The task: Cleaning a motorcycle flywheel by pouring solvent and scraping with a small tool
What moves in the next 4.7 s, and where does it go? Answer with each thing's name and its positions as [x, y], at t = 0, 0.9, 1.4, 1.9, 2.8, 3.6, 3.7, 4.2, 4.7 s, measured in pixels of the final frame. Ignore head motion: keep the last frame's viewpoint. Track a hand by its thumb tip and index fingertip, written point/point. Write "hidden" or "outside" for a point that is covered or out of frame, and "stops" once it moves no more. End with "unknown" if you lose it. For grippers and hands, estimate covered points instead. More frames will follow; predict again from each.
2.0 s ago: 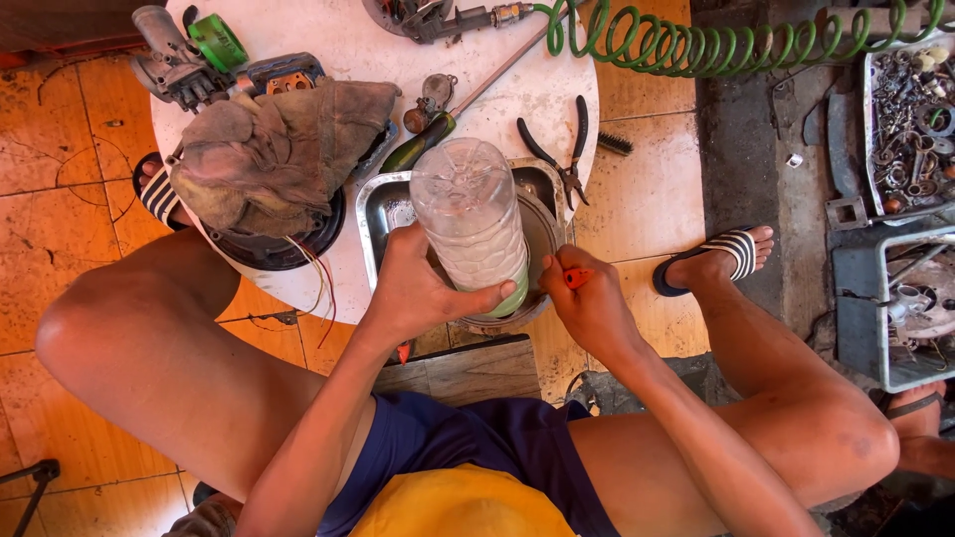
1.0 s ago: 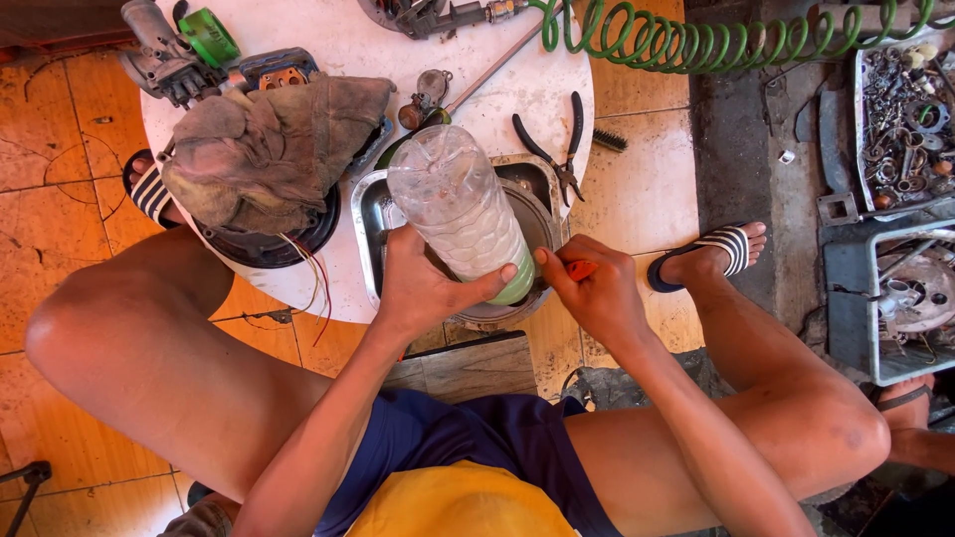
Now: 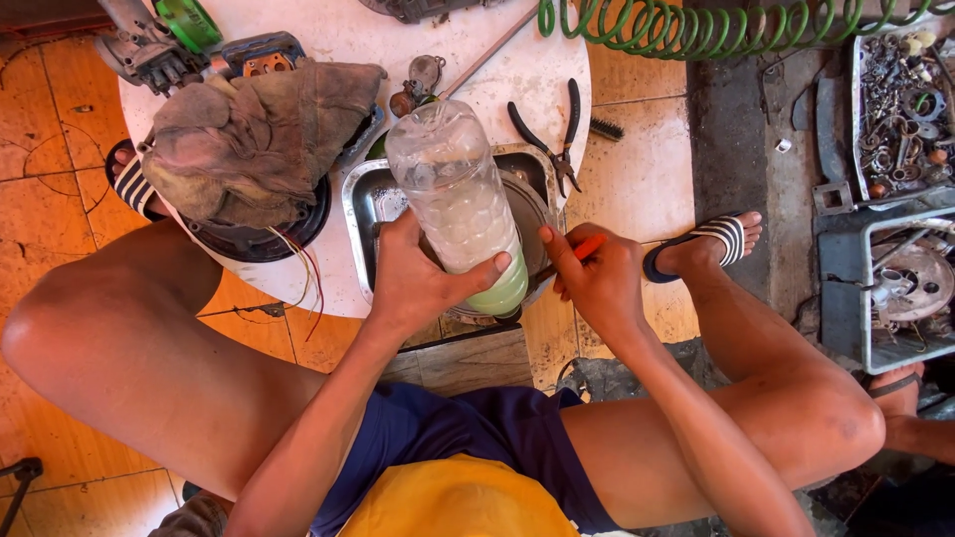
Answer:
clear plastic solvent bottle: [457, 204] [459, 197] [456, 194] [450, 183] [443, 178] [411, 174] [405, 173] [377, 169] [357, 169]
small brush with orange handle: [570, 260] [567, 261] [568, 262] [570, 259] [572, 246] [559, 214] [549, 216] [541, 207] [533, 203]
left hand: [501, 264]/[475, 206] [502, 248]/[472, 191] [502, 236]/[466, 185] [507, 223]/[465, 174] [504, 215]/[459, 171] [477, 206]/[426, 164] [476, 203]/[426, 162] [449, 193]/[403, 159] [434, 187]/[378, 153]
right hand: [544, 233]/[558, 266] [535, 241]/[553, 271] [535, 247]/[552, 259] [535, 252]/[556, 263] [550, 236]/[561, 249] [532, 210]/[540, 218] [525, 216]/[528, 219] [511, 199]/[515, 206] [494, 187]/[498, 195]

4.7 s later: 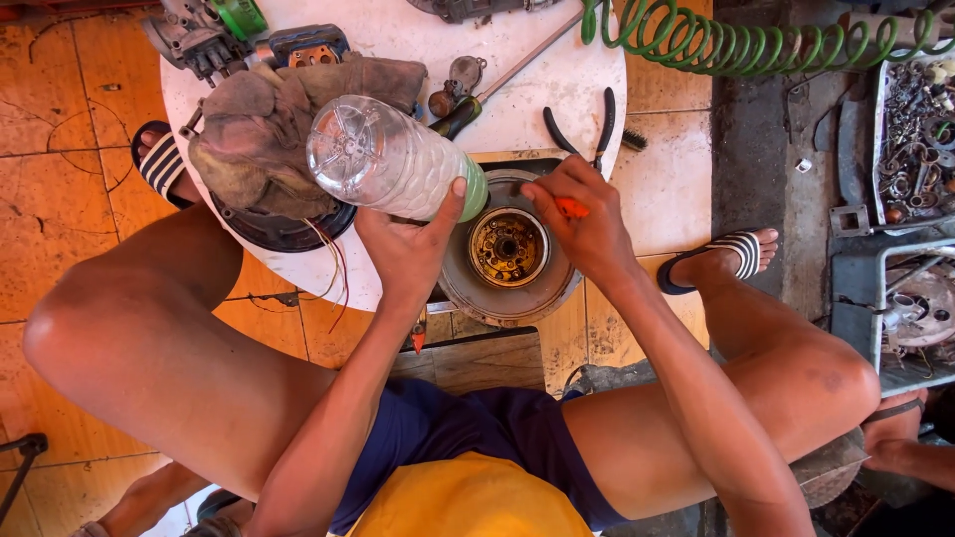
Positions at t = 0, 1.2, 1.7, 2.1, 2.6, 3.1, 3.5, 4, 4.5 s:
clear plastic solvent bottle: [394, 161] [377, 154] [383, 153] [380, 151] [373, 152] [376, 154] [408, 167] [454, 182] [466, 182]
small brush with orange handle: [564, 206] [511, 231] [510, 238] [512, 236] [521, 236] [524, 263] [542, 292] [573, 288] [578, 287]
left hand: [469, 183]/[416, 147] [442, 191]/[379, 151] [443, 197]/[383, 151] [445, 197]/[386, 152] [437, 193]/[383, 154] [441, 198]/[390, 157] [465, 209]/[420, 169] [499, 225]/[462, 181] [518, 222]/[479, 180]
right hand: [526, 187]/[529, 195] [480, 216]/[481, 239] [475, 226]/[480, 252] [488, 221]/[486, 243] [492, 218]/[496, 247] [486, 257]/[503, 284] [510, 291]/[533, 310] [545, 281]/[563, 312] [558, 269]/[568, 314]

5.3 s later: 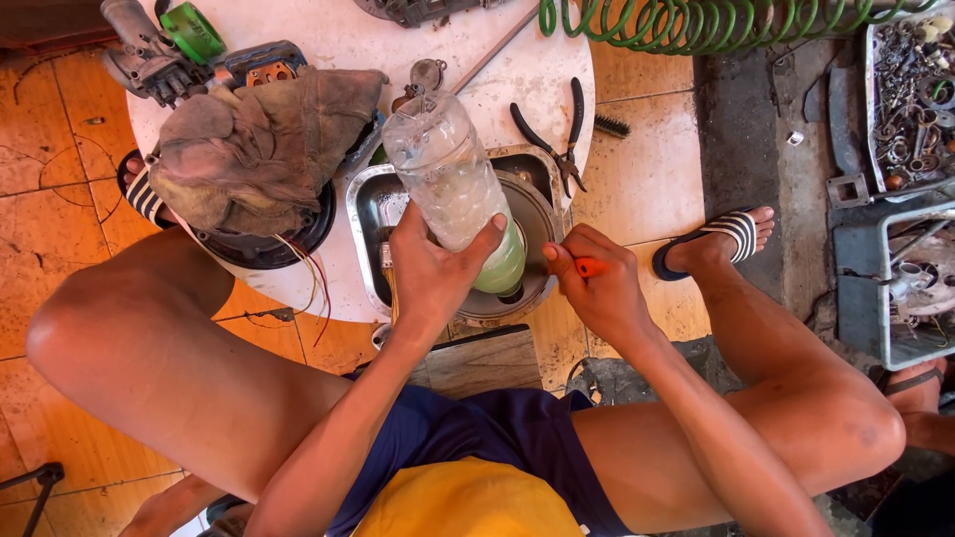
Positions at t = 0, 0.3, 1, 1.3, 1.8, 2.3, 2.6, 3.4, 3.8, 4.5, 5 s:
clear plastic solvent bottle: [454, 189] [453, 190] [445, 188] [435, 188] [426, 185] [407, 184] [392, 183] [363, 174] [365, 169] [400, 176] [399, 179]
small brush with orange handle: [575, 270] [570, 267] [570, 254] [572, 248] [581, 238] [565, 229] [554, 210] [528, 241] [532, 241] [526, 267] [548, 269]
left hand: [501, 220]/[467, 190] [502, 222]/[463, 187] [501, 219]/[459, 182] [503, 217]/[458, 180] [488, 209]/[447, 171] [477, 200]/[430, 164] [464, 203]/[414, 168] [443, 198]/[384, 169] [437, 202]/[382, 174] [464, 212]/[412, 179] [462, 214]/[414, 179]
right hand: [544, 243]/[562, 288] [553, 232]/[567, 280] [538, 239]/[541, 251] [545, 226]/[538, 236] [552, 222]/[548, 219] [535, 217]/[530, 220] [532, 194]/[525, 200] [508, 224]/[497, 241] [508, 226]/[501, 248] [492, 256]/[506, 285] [529, 244]/[523, 274]

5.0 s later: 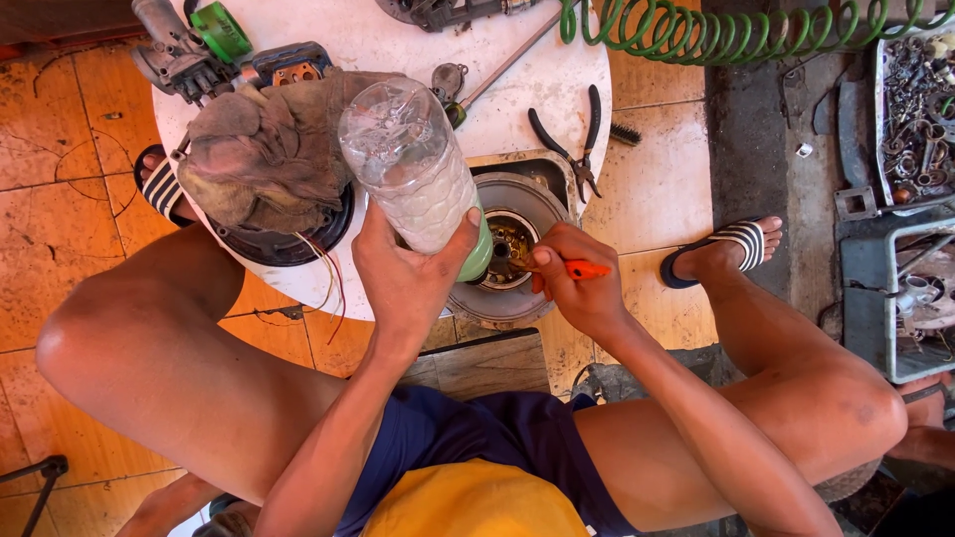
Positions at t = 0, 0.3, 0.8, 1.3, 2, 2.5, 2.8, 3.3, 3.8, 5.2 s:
clear plastic solvent bottle: [415, 176] [414, 175] [425, 176] [444, 182] [453, 189] [437, 188] [408, 184] [381, 188] [381, 186] [419, 198]
small brush with orange handle: [558, 268] [549, 269] [558, 268] [576, 261] [582, 255] [583, 243] [572, 252] [541, 245] [534, 242] [532, 297]
left hand: [475, 212]/[430, 177] [474, 215]/[428, 177] [483, 215]/[435, 177] [499, 219]/[454, 181] [510, 218]/[465, 184] [500, 214]/[455, 182] [475, 202]/[432, 173] [458, 202]/[404, 172] [454, 208]/[405, 177] [467, 236]/[430, 196]
right hand: [539, 243]/[533, 273] [517, 250]/[524, 286] [529, 243]/[536, 284] [558, 232]/[552, 271] [564, 223]/[565, 265] [573, 213]/[568, 253] [543, 226]/[539, 238] [511, 225]/[509, 248] [512, 220]/[509, 254] [500, 293]/[526, 314]

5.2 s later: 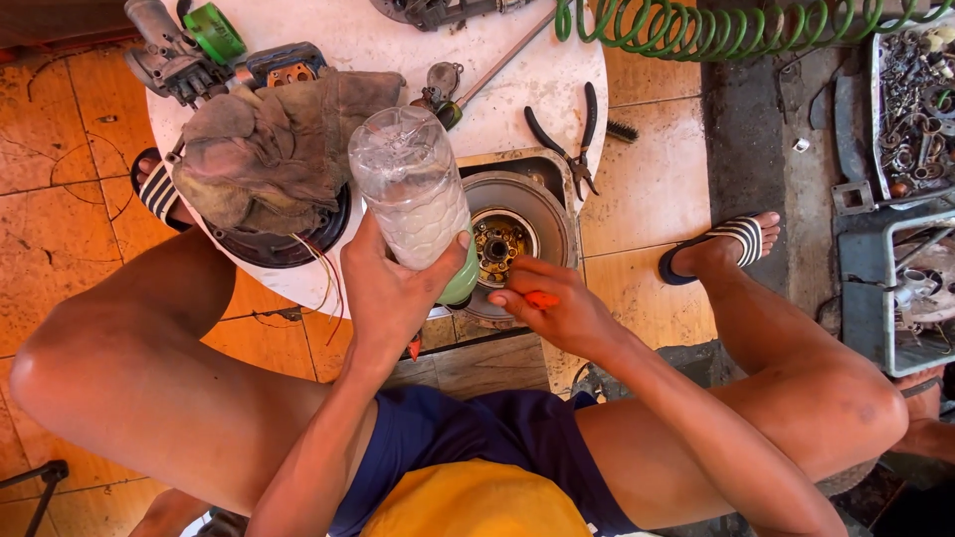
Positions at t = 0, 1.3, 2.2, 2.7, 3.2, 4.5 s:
clear plastic solvent bottle: [413, 200] [435, 194] [368, 194] [346, 185] [345, 182] [399, 235]
small brush with orange handle: [528, 298] [581, 240] [549, 216] [499, 245] [503, 270] [487, 375]
left hand: [462, 237]/[424, 198] [490, 212]/[446, 177] [441, 200]/[388, 171] [418, 200]/[364, 173] [400, 191]/[343, 171] [341, 190]/[400, 196]
right hand: [496, 295]/[523, 316] [557, 218]/[568, 252] [522, 190]/[524, 226] [470, 225]/[479, 261] [478, 252]/[475, 277] [525, 361]/[473, 314]

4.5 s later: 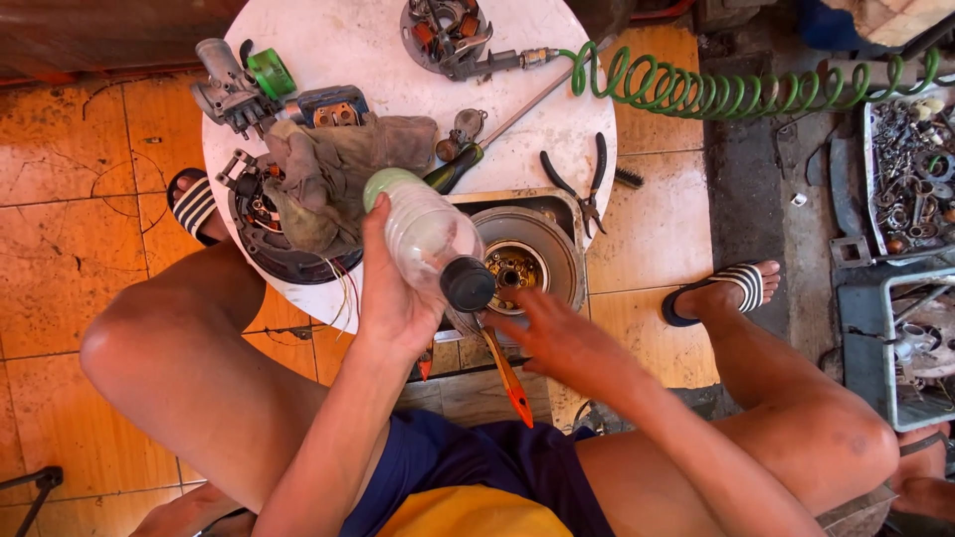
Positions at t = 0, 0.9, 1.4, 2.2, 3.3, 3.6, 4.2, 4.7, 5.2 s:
clear plastic solvent bottle: [425, 237] [553, 117] [530, 117] stops
small brush with orange handle: [506, 374] [506, 374] [506, 374] [514, 331] [508, 236] [505, 242] [501, 245] [495, 253] [495, 266]
left hand: [376, 194]/[427, 203] [485, 168]/[502, 131] [477, 162]/[482, 124] [437, 252]/[440, 256] stops
right hand: [535, 366]/[488, 318] [511, 136]/[571, 78] [515, 170]/[597, 72] [494, 332]/[478, 318] [482, 212]/[503, 236] [475, 226]/[500, 245] [471, 235]/[492, 258] [461, 251]/[484, 266] [463, 273]/[483, 280]

